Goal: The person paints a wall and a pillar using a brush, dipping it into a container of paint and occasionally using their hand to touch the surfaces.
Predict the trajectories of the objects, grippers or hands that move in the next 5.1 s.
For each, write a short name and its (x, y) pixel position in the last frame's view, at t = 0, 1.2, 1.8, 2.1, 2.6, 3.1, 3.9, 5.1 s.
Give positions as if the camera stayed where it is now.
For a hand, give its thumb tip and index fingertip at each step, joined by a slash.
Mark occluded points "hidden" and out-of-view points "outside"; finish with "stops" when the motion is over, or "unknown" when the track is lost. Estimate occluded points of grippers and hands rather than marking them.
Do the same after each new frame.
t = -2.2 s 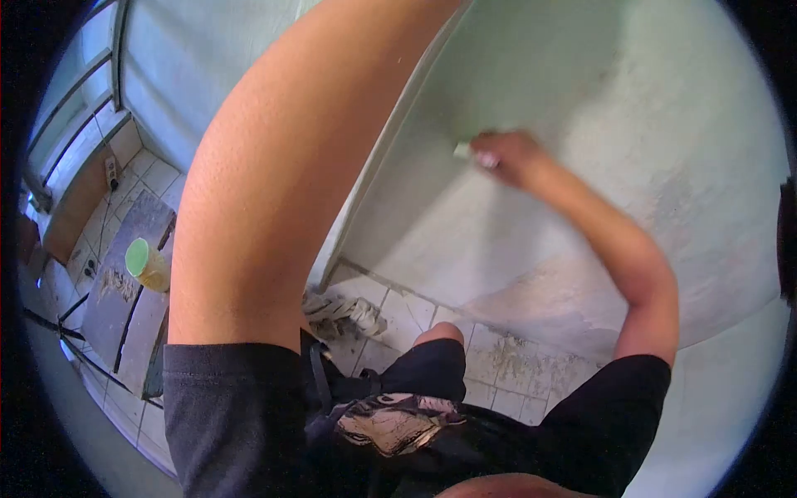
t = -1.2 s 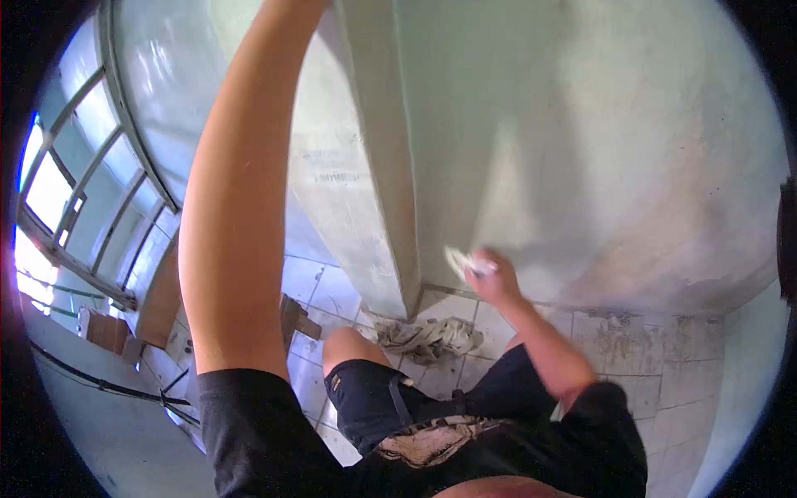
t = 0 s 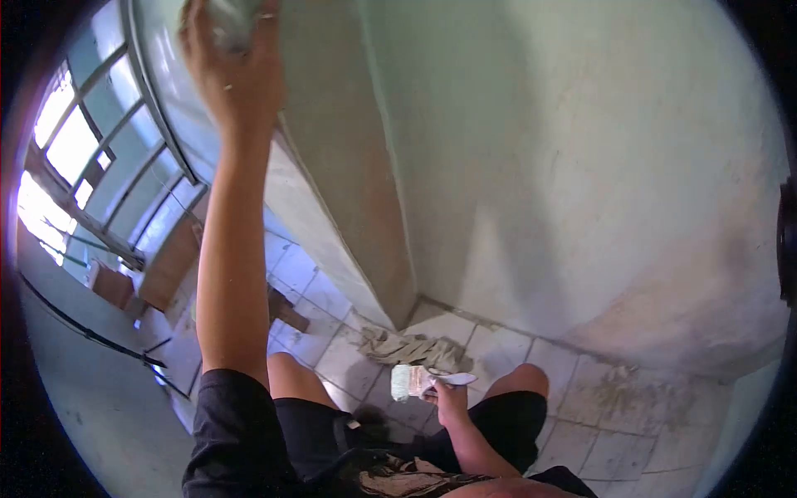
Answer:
paintbrush with white handle: (426, 381) (443, 138) (436, 92) (420, 16) outside outside (423, 322) (438, 383)
left hand: outside (251, 21)/outside (245, 20)/outside (256, 18)/outside (260, 20)/outside (258, 26)/outside (271, 14)/outside (265, 51)/(275, 18)
right hand: (433, 378)/(435, 373) (451, 152)/(441, 138) (446, 96)/(433, 85) (425, 39)/(428, 21) unknown

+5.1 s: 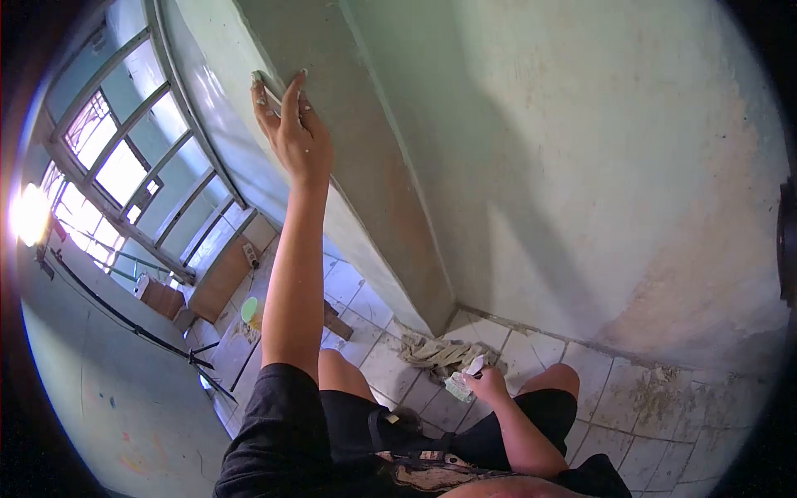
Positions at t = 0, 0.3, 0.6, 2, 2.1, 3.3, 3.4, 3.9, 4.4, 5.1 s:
paintbrush with white handle: (466, 378) (470, 379) (471, 376) (463, 375) (463, 373) (502, 322) (523, 295) hidden hidden hidden
yellow cup of green paint: (253, 314) (253, 314) (253, 314) (262, 316) (260, 316) (81, 128) hidden hidden hidden hidden
left hand: (299, 97)/(302, 74) (319, 108)/(310, 82) (325, 122)/(305, 90) (280, 321)/(253, 319) (279, 321)/(252, 320) (57, 196)/(131, 145) unknown
right hand: (462, 376)/(470, 373) (467, 378)/(477, 377) (470, 373)/(479, 370) (459, 373)/(469, 368) (460, 373)/(469, 367) (503, 300)/(526, 306) (523, 264)/(546, 277) (688, 368)/(659, 398) (713, 454)/(724, 424) unknown

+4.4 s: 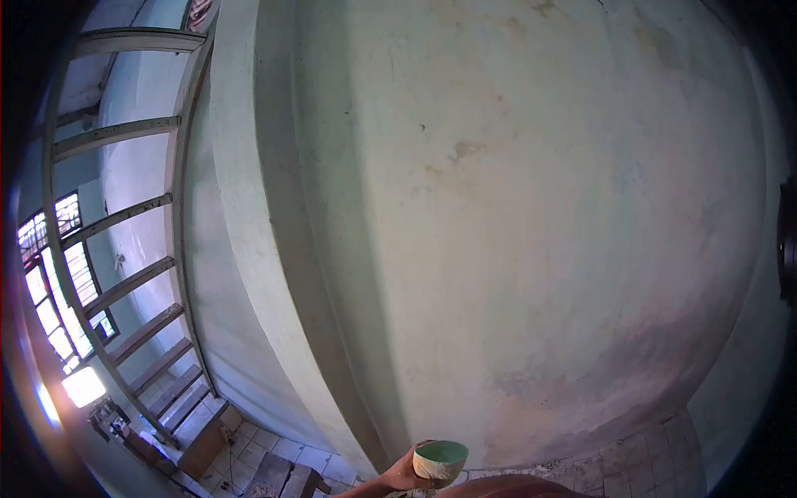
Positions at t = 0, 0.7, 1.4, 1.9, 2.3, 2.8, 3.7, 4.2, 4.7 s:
paintbrush with white handle: hidden outside (467, 465) (399, 496) outside outside outside outside outside
yellow cup of green paint: (440, 461) (323, 497) outside outside outside outside outside outside outside
left hand: (436, 483)/(436, 445) outside/(349, 477) outside/(347, 477) outside/(361, 485) outside/(365, 491) outside/(361, 489) outside/(372, 492) stops
right hand: (497, 489)/(502, 482) outside (485, 462)/(480, 456) outside/(406, 488) outside/(364, 497) outside/(356, 497) outside outside/(380, 497) outside

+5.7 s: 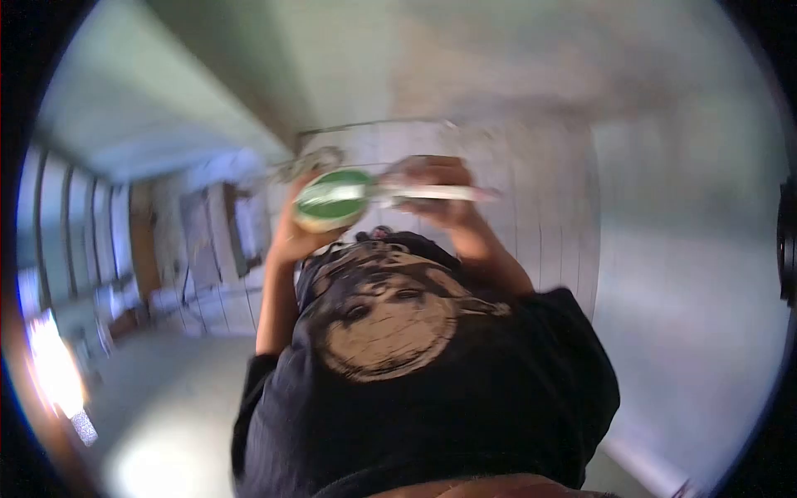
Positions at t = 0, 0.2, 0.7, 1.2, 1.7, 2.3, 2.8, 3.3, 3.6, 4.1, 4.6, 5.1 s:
paintbrush with white handle: (392, 192) (356, 191) (346, 206) (320, 189) (310, 187) (318, 197) (308, 199) (291, 209) (292, 207) (284, 214) (288, 215) (321, 193)
yellow cup of green paint: (333, 202) (292, 204) (284, 203) (269, 200) (272, 209) (271, 207) (278, 204) (252, 210) (254, 212) (238, 223) (255, 240) (283, 205)
left hand: (347, 232)/(323, 173) (304, 233)/(291, 178) (280, 227)/(281, 181) (273, 227)/(270, 176) (275, 237)/(271, 182) (276, 229)/(292, 195) (274, 237)/(289, 176) (256, 240)/(269, 185) (265, 240)/(281, 190) (252, 245)/(258, 198) (261, 273)/(253, 213) (283, 233)/(287, 180)
right hand: (391, 208)/(396, 188) (344, 206)/(347, 179) (323, 219)/(333, 195) (318, 198)/(329, 177) (313, 194)/(325, 174) (327, 205)/(343, 192) (322, 209)/(340, 194) (303, 217)/(320, 203) (308, 216)/(323, 201) (300, 219)/(315, 205) (306, 216)/(316, 206) (335, 201)/(348, 188)

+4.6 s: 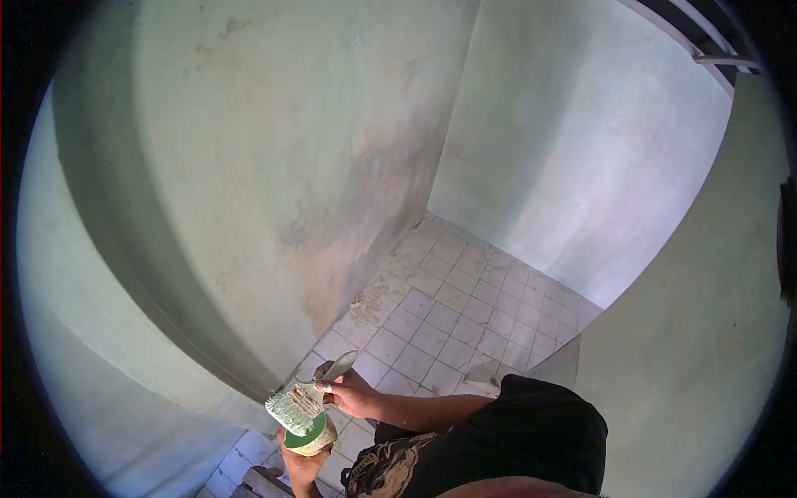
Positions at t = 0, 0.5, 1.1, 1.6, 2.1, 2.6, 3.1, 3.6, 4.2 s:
paintbrush with white handle: (310, 393) (317, 380) (318, 372) (312, 380) (302, 388) (285, 394) (276, 392) (307, 382) (305, 403)
yellow cup of green paint: (309, 433) (294, 427) (290, 408) (295, 417) (299, 426) (259, 432) (273, 456) (294, 454) (288, 480)
left hand: (331, 447)/(293, 420) (323, 428)/(294, 397) (323, 418)/(296, 379) (319, 419)/(297, 382) (312, 436)/(282, 405) (305, 439)/(275, 421) (318, 437)/(287, 443) (314, 457)/(300, 472) (308, 470)/(298, 488)
right hand: (319, 384)/(319, 377) (327, 375)/(326, 364) (327, 370)/(329, 359) (319, 374)/(319, 368) (307, 383)/(308, 372) (294, 392)/(284, 381) (271, 374)/(264, 386) (308, 379)/(301, 386) (305, 401)/(300, 408)

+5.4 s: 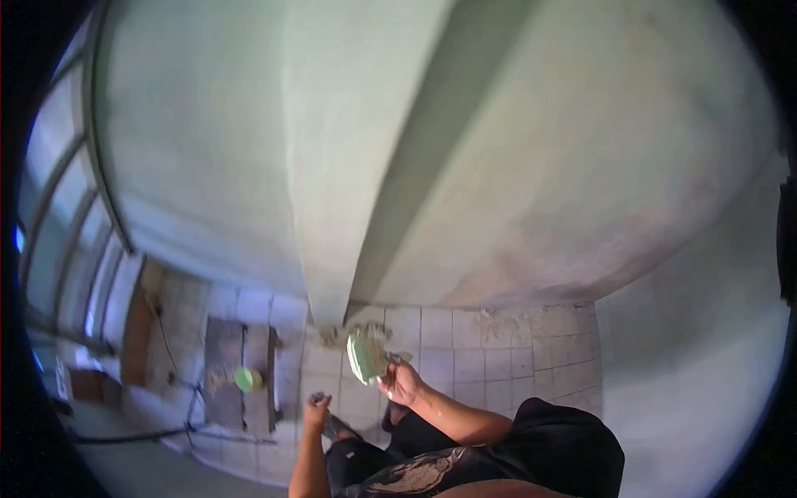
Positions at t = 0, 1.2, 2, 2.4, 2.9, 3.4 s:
paintbrush with white handle: (371, 361) (483, 299) hidden hidden hidden hidden
right hand: (387, 355)/(376, 355) (494, 307)/(486, 299) unknown

